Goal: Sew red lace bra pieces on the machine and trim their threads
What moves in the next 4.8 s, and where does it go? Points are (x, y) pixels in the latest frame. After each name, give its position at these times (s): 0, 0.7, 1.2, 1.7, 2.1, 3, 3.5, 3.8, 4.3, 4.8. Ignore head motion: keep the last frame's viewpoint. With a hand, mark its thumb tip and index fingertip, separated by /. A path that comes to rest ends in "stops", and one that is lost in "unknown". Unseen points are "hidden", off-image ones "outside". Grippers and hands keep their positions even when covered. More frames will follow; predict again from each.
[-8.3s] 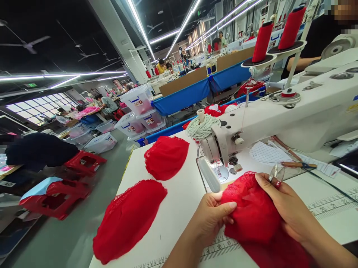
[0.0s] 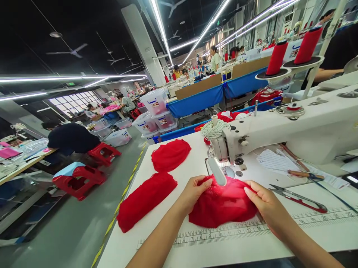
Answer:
red lace bra piece: (224, 204) (229, 210) (259, 236) (265, 226) (257, 229) (263, 217) (241, 202) (229, 188) (225, 187) (228, 195)
left hand: (216, 180)/(216, 183) (237, 226)/(239, 219) (243, 214)/(241, 204) (235, 190)/(245, 190) (231, 190)/(231, 193) (234, 196)/(237, 197) (216, 178)/(219, 180) (207, 176)/(207, 175) (200, 175)/(202, 172) (213, 179)/(214, 181)
right hand: (242, 187)/(234, 183) (236, 224)/(227, 208) (244, 192)/(239, 200) (247, 182)/(247, 186) (240, 193)/(237, 192) (263, 180)/(266, 192) (254, 191)/(247, 188) (248, 184)/(242, 177) (242, 183)/(235, 175) (244, 208)/(235, 203)

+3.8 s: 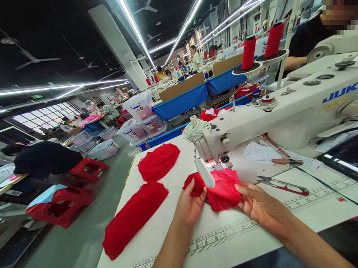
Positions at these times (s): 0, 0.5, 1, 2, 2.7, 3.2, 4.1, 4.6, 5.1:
red lace bra piece: (219, 189) (215, 189) (218, 198) (231, 231) stops
thread snips with red handles: (284, 186) (284, 186) (284, 186) (284, 186) (282, 188) (243, 200) (231, 195) (242, 188) (233, 191)
left hand: (197, 180)/(197, 178) (190, 180)/(191, 176) (202, 183)/(203, 184) (223, 193)/(222, 205) (219, 189)/(218, 200) (221, 192)/(225, 195) (225, 194)/(230, 199) (216, 187)/(221, 199) (221, 190)/(221, 198)
right hand: (236, 183)/(229, 176) (229, 182)/(223, 174) (234, 210)/(225, 206) (221, 187)/(223, 195) (280, 189)/(282, 184) (252, 204)/(244, 196) (238, 198)/(234, 204) (232, 193)/(234, 193) (228, 191)/(226, 197)

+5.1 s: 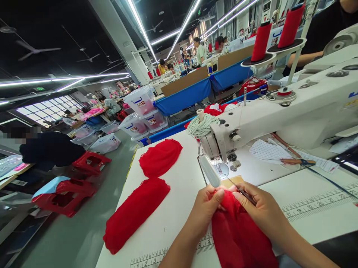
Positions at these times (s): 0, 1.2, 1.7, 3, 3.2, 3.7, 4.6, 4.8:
red lace bra piece: (238, 233) (242, 232) (243, 233) (236, 225) (235, 226) (233, 228) stops
thread snips with red handles: (244, 194) (250, 192) (249, 190) (256, 200) (250, 196) (235, 192) (232, 192) (232, 193)
left hand: (228, 190)/(226, 198) (230, 193)/(229, 200) (234, 197)/(230, 205) (226, 191)/(220, 201) (226, 190)/(224, 199) (226, 191)/(226, 200) (224, 191)/(218, 203) (225, 191)/(221, 202)
right hand: (235, 191)/(232, 197) (241, 194)/(234, 190) (243, 189)/(238, 196) (252, 199)/(249, 195) (247, 198)/(243, 184) (239, 198)/(233, 186) stops

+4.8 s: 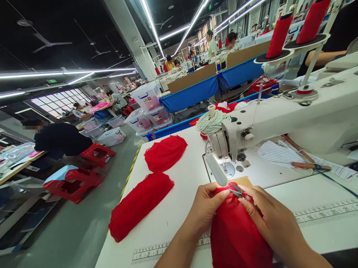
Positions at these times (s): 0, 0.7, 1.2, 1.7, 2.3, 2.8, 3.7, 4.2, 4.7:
thread snips with red handles: (239, 192) (253, 191) (250, 196) (248, 197) (247, 198) (246, 198) (274, 194) (260, 200) (304, 242)
left hand: (232, 190)/(226, 201) (236, 193)/(230, 195) (233, 190)/(232, 196) (234, 190)/(236, 196) (232, 189)/(234, 196) (231, 190)/(235, 197) (231, 190)/(233, 197) (237, 200)/(238, 200) (237, 203)/(234, 199)
right hand: (243, 199)/(238, 187) (250, 193)/(244, 184) (246, 196)/(241, 183) (245, 198)/(241, 185) (243, 200)/(239, 188) (243, 200)/(237, 189) (268, 183)/(262, 189) (244, 194)/(246, 201) (278, 207)/(281, 214)

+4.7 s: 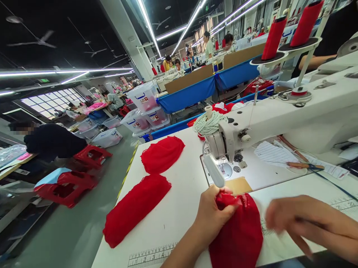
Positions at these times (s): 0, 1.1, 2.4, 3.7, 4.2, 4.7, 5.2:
red lace bra piece: (238, 232) (237, 234) (237, 238) (239, 234) (240, 237) (241, 241) (241, 241)
thread snips with red handles: (299, 242) (254, 194) (239, 200) hidden (277, 202) (311, 233) (245, 203)
left hand: (234, 204)/(232, 200) (234, 204)/(228, 200) (224, 188)/(221, 202) (236, 198)/(241, 203) (238, 198)/(239, 202) (244, 203)/(241, 202) (243, 204)/(240, 208)
right hand: (274, 208)/(277, 214) (237, 190)/(244, 203) (242, 200)/(243, 206) unknown

